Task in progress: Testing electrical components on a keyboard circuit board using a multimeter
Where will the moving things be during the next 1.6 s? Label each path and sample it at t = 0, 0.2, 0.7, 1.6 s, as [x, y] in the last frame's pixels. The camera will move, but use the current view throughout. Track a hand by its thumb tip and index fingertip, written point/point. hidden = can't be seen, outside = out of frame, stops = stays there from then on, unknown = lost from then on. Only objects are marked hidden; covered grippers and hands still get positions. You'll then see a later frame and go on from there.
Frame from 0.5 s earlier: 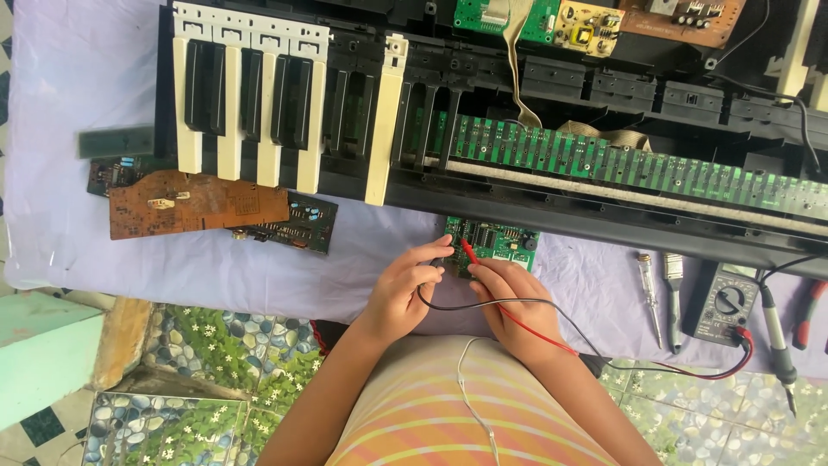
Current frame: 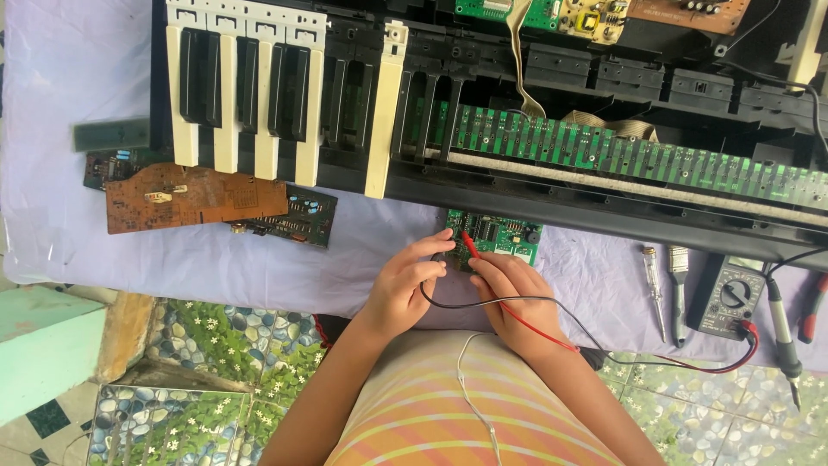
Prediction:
black multimeter probe: [439, 255] [439, 256] [439, 256] [468, 244]
left hand: [438, 260]/[445, 273] [438, 261]/[446, 273] [438, 261]/[446, 273] [449, 245]/[470, 245]
right hand: [473, 274]/[471, 261] [474, 274]/[471, 260] [473, 275]/[470, 261] [490, 254]/[481, 244]

